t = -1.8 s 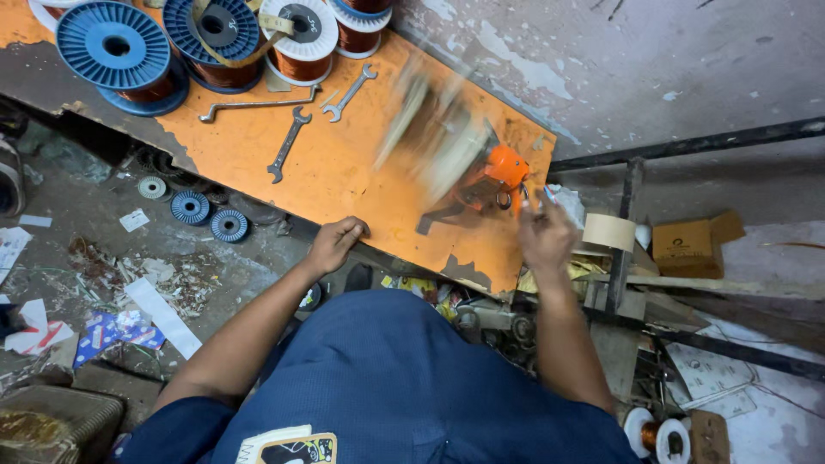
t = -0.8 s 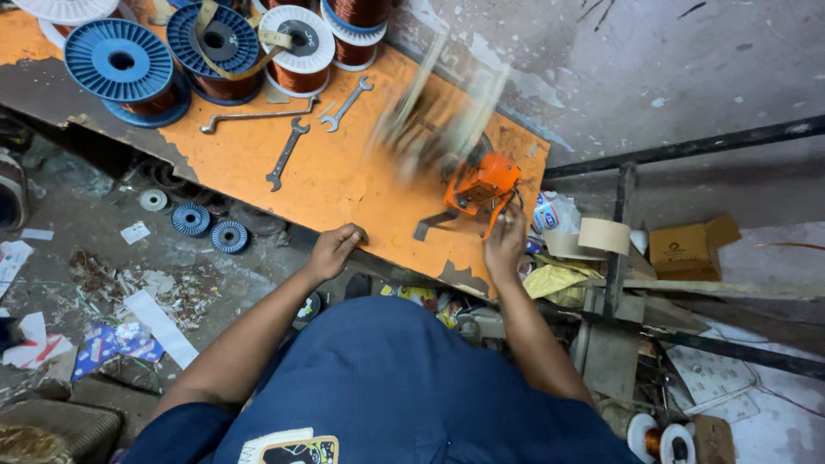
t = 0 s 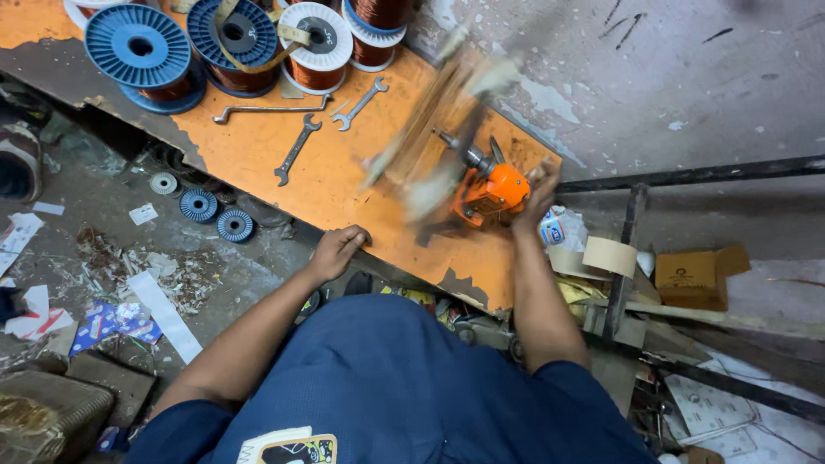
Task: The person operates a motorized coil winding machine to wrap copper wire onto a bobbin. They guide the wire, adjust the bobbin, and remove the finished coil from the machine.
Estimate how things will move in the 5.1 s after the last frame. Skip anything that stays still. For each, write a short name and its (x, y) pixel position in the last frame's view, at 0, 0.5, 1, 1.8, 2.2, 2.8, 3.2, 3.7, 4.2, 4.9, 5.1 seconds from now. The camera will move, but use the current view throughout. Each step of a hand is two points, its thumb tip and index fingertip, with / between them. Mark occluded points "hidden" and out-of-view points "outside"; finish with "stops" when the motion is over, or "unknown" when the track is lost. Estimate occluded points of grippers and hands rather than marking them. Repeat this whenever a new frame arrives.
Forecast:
orange winder crank handle: (528, 187) (521, 228) (527, 186) (540, 187) (502, 219) (531, 183) (505, 220) (533, 183) (511, 221) (503, 216) (515, 225)
small cream handle sleeve: (583, 196) (557, 241) (548, 165) (589, 155) (581, 155) (568, 156) (571, 155) (574, 153) (525, 241) (537, 237) (540, 236)
right hand: (520, 161)/(551, 149) (545, 231)/(593, 217) (550, 149)/(567, 138) (582, 140)/(622, 134) (508, 206)/(531, 195) (564, 142)/(602, 135) (502, 226)/(532, 213) (568, 135)/(612, 129) (510, 233)/(563, 219) (503, 207)/(556, 191) (521, 241)/(584, 227)

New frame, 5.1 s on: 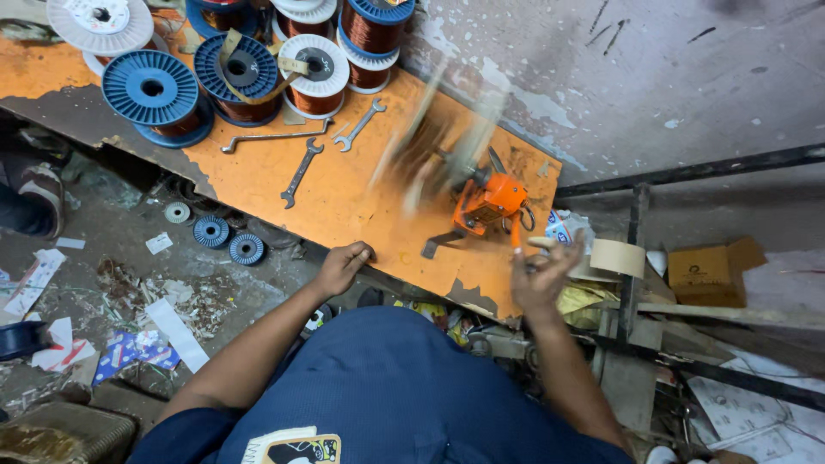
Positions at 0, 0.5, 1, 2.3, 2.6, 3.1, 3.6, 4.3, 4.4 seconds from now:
winding bobbin frame with copper coil: (436, 144) (428, 142) (440, 140) (440, 139) (435, 145) (431, 137) (418, 143) (420, 147) (431, 134)
orange winder crank handle: (517, 233) (527, 198) (531, 222) (522, 207) (508, 224) (541, 198) (512, 217) (542, 209) (543, 201)
small cream handle sleeve: (543, 242) (541, 177) (582, 214) (548, 171) (563, 169) (591, 165) (591, 174) (591, 187) (592, 171)
right hand: (524, 249)/(586, 232) (531, 160)/(571, 147) (561, 213)/(619, 208) (543, 148)/(575, 135) (503, 232)/(535, 217) (580, 159)/(629, 149) (518, 205)/(543, 190) (567, 189)/(624, 184) (571, 168)/(630, 162)

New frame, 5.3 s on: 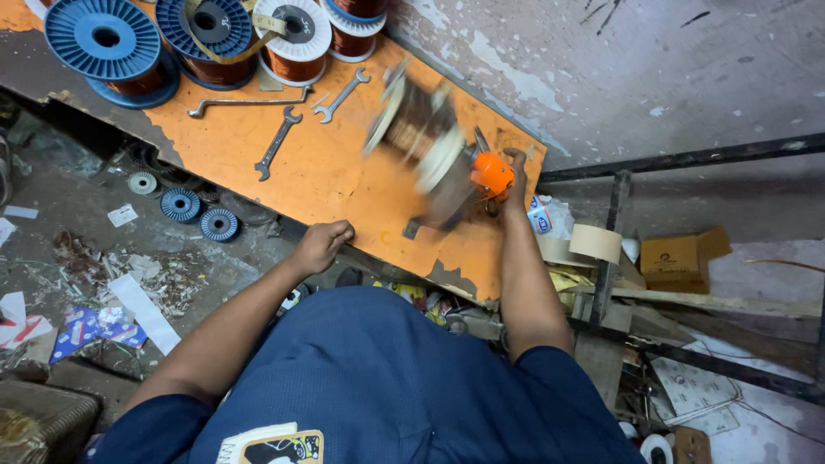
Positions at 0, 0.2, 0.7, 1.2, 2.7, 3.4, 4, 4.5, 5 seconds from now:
winding bobbin frame with copper coil: (415, 129) (418, 109) (410, 119) (408, 115) (406, 116) (408, 118) (408, 114) (403, 112) (401, 109)
short thin tie wire: hidden hidden hidden hidden hidden hidden hidden outside (313, 65)
left hand: (356, 229)/(352, 233) (356, 227)/(350, 233) (341, 249)/(336, 248) (273, 155)/(269, 145) outside outside outside outside (282, 69)/(252, 25)
right hand: (491, 147)/(506, 136) (495, 142)/(492, 141) (488, 150)/(486, 145) (440, 131)/(480, 101) (417, 152)/(453, 133) (417, 150)/(454, 130) (419, 150)/(451, 132) (419, 140)/(448, 124) (418, 128)/(451, 110)

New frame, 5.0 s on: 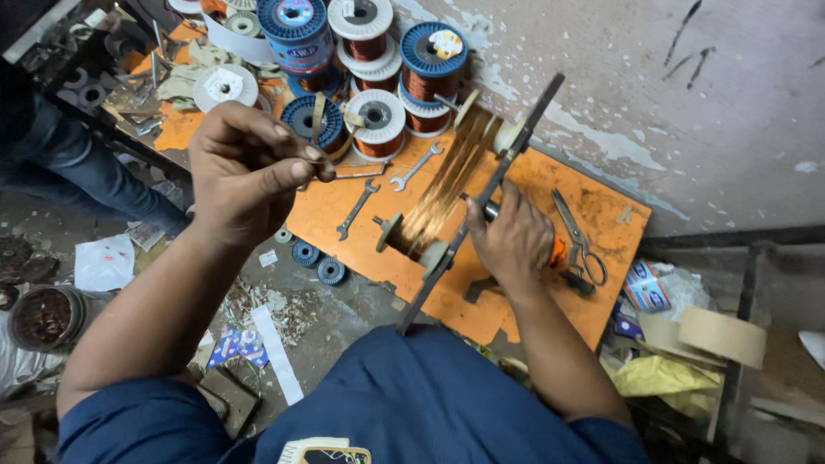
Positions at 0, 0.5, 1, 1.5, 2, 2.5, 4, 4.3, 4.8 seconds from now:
small cream handle sleeve: hidden (474, 214) (512, 230) (547, 246) outside (563, 310) (498, 165) (479, 173) (467, 161)
short thin tie wire: (325, 164) (332, 225) (351, 242) (291, 159) hidden hidden (464, 197) (461, 197) (457, 198)
left hand: (298, 170)/(275, 142) (286, 224)/(258, 199) (278, 242)/(253, 225) (286, 151)/(272, 146) (428, 202)/(412, 182) (464, 208)/(460, 181) (456, 216)/(450, 216) (457, 213)/(449, 217) (452, 221)/(458, 211)
right hand: (468, 200)/(507, 181) (467, 250)/(450, 230) (417, 249)/(410, 228) (565, 229)/(558, 226) outside (558, 328)/(551, 322) (479, 191)/(476, 180) (472, 198)/(463, 188) (472, 186)/(467, 176)

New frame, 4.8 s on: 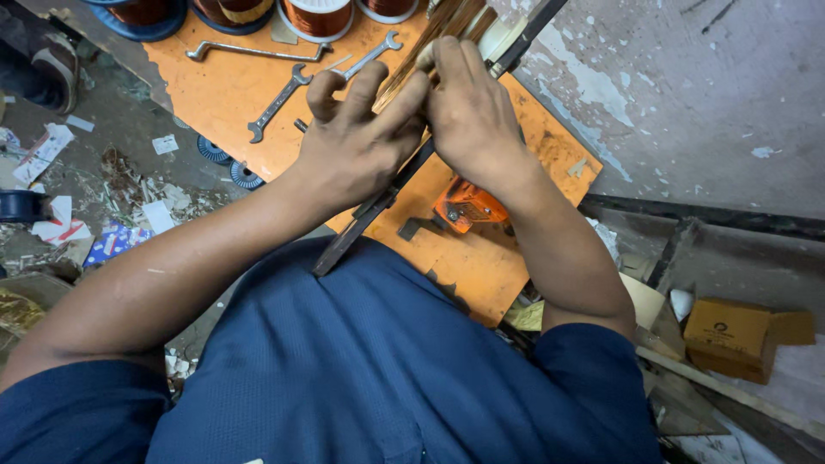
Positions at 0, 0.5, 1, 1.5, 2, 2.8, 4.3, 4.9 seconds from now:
winding bobbin frame with copper coil: (415, 62) (423, 74) (429, 56) (439, 72) (442, 65) (446, 62) (450, 76) (443, 73)
small cream handle sleeve: (427, 57) (433, 92) (445, 98) (458, 103) (480, 91) (482, 85) (491, 86) (490, 84)
short thin tie wire: (405, 107) (399, 107) (411, 113) (421, 119) (436, 113) (437, 105) stops
left hand: (394, 138)/(404, 126) (375, 109)/(374, 103) (408, 135)/(406, 130) (405, 103)/(403, 85) (411, 114)/(422, 102) (434, 94)/(428, 89) (427, 101)/(425, 102) (427, 128)/(427, 104)
right hand: (428, 95)/(423, 79) (426, 120)/(406, 106) (441, 101)/(437, 70) (428, 129)/(426, 119) (440, 119)/(448, 106) (444, 113)/(449, 103) stops

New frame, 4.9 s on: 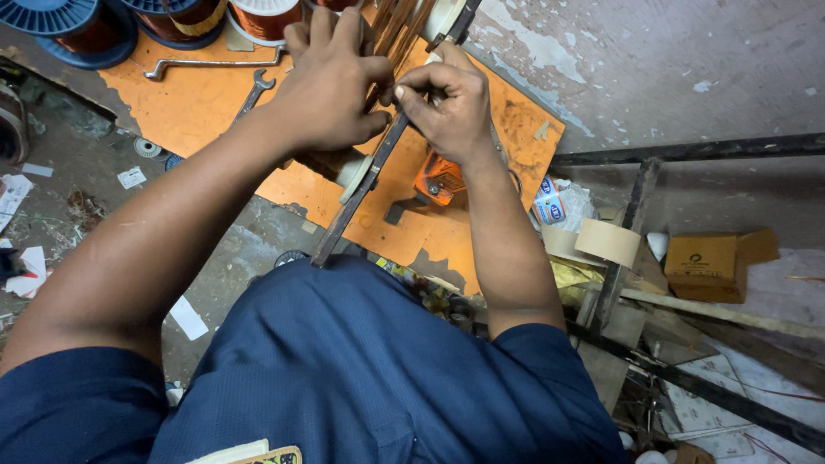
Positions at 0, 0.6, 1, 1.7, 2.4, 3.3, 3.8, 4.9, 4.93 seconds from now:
winding bobbin frame with copper coil: (389, 58) (385, 71) (382, 73) (386, 91) (433, 72) (420, 95) (411, 92) (411, 81) (415, 94)
orange winder crank handle: hidden hidden hidden (485, 194) (490, 184) (527, 190) (516, 163) (537, 156) (535, 152)
small cream handle sleeve: (434, 59) (447, 49) (511, 103) hidden hidden (587, 181) (534, 134) (581, 124) (576, 122)
left hand: (382, 113)/(378, 89) (368, 80)/(365, 74) (285, 153)/(310, 152) (318, 213)/(321, 217) (343, 203)/(342, 209) stops
right hand: (400, 91)/(403, 85) (437, 62)/(442, 41) (533, 105)/(528, 98) (478, 175)/(488, 165) (491, 177)/(481, 190) (575, 161)/(583, 162) (530, 120)/(531, 122) (578, 110)/(580, 116) (573, 107)/(574, 113)

